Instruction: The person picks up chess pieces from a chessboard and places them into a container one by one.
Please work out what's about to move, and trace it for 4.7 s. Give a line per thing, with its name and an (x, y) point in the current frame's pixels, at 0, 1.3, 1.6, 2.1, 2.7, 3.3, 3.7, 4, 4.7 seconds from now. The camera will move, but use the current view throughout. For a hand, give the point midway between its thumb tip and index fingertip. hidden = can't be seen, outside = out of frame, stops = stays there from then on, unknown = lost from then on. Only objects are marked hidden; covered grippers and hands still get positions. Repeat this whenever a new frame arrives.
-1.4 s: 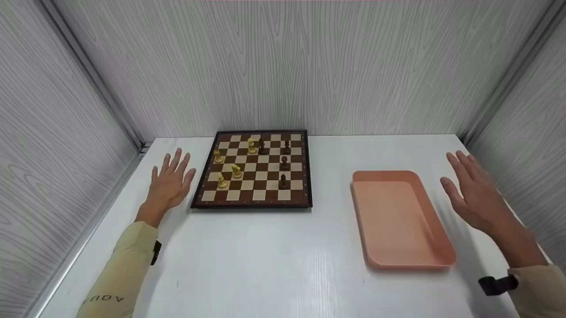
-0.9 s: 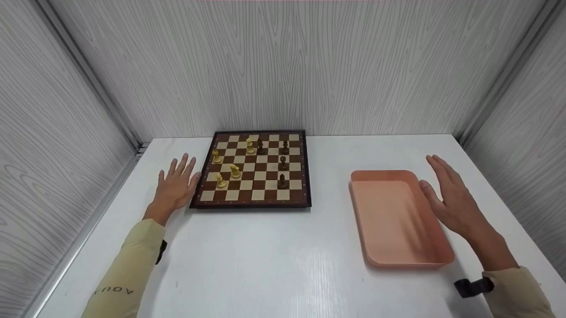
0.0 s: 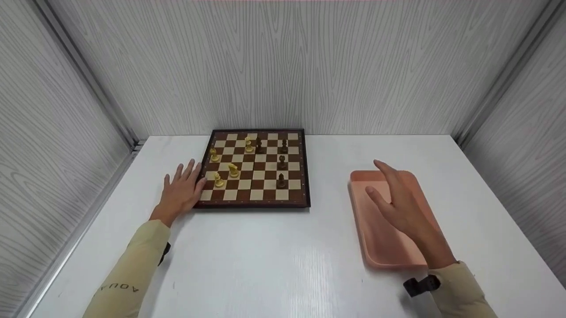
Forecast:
brown and cream chessboard: (254, 166) hidden (254, 166) (255, 169) (259, 174) (263, 178) (265, 180) (267, 182) (269, 184)
right hand: (366, 170) (318, 171) (313, 169) (302, 167) (292, 170) (288, 182) (289, 191) (290, 194) (294, 199)

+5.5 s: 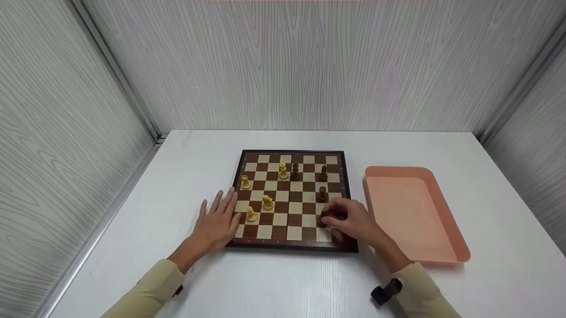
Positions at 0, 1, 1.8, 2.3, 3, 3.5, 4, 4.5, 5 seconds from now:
dark chess piece: (323, 220) (322, 219) (319, 214) (327, 200) (366, 178) (387, 177) (399, 179) (405, 181) (395, 223)
left hand: (234, 199) (235, 187) (233, 187) unknown
right hand: (318, 212) (320, 212) (325, 203) (336, 200) (373, 182) (389, 178) (395, 181) (400, 182) (404, 180)

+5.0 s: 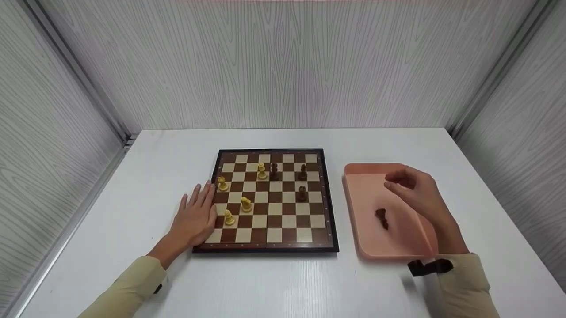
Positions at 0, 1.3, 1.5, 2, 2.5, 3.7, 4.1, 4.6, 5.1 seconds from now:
right hand: (382, 177) (339, 171) (328, 171) (310, 176) (298, 183) (297, 186) (297, 187) (299, 184) (308, 182)

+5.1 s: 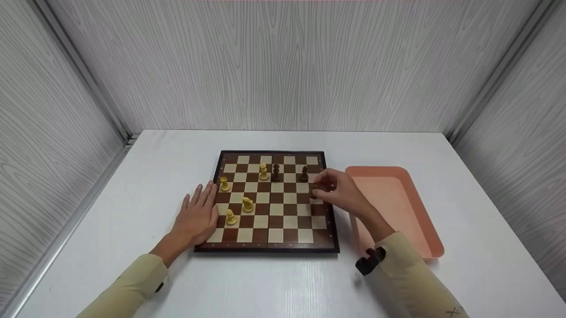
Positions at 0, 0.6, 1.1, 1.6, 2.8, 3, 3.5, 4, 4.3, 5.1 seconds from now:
dark chess rook: (315, 192) (334, 187) (359, 178) (380, 179) (352, 194) stops
right hand: (310, 184) (331, 180) (356, 173) (377, 175) (380, 178) (380, 178) (372, 174) (352, 167) (342, 165) (316, 162)

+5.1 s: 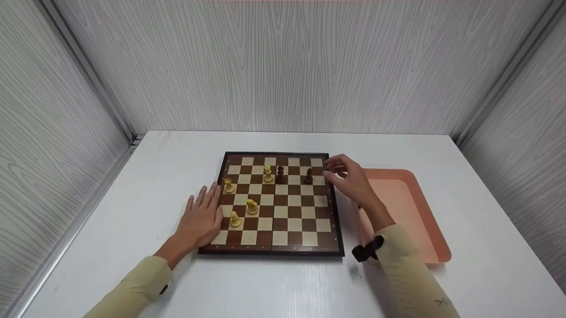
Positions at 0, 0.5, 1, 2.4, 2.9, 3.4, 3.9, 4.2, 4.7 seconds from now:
dark chess piece: (309, 177) (309, 177) (309, 176) (309, 176) (309, 176) (309, 176) (313, 176) (317, 176) (330, 174)
right hand: (321, 164) (312, 165) (306, 167) (305, 167) (305, 165) (305, 165) (309, 167) (314, 166) (327, 165)

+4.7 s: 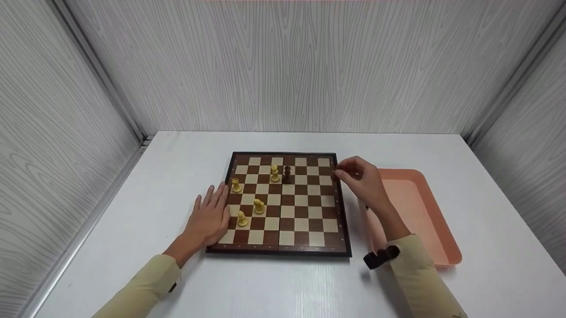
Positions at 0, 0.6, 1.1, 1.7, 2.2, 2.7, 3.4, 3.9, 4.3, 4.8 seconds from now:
dark chess piece: (337, 175) (358, 171) (370, 172) (377, 175) (408, 189) stops
right hand: (334, 165) (351, 164) (364, 164) (372, 166) (377, 164) (367, 168) (353, 167) (333, 165) (318, 162) (307, 163)

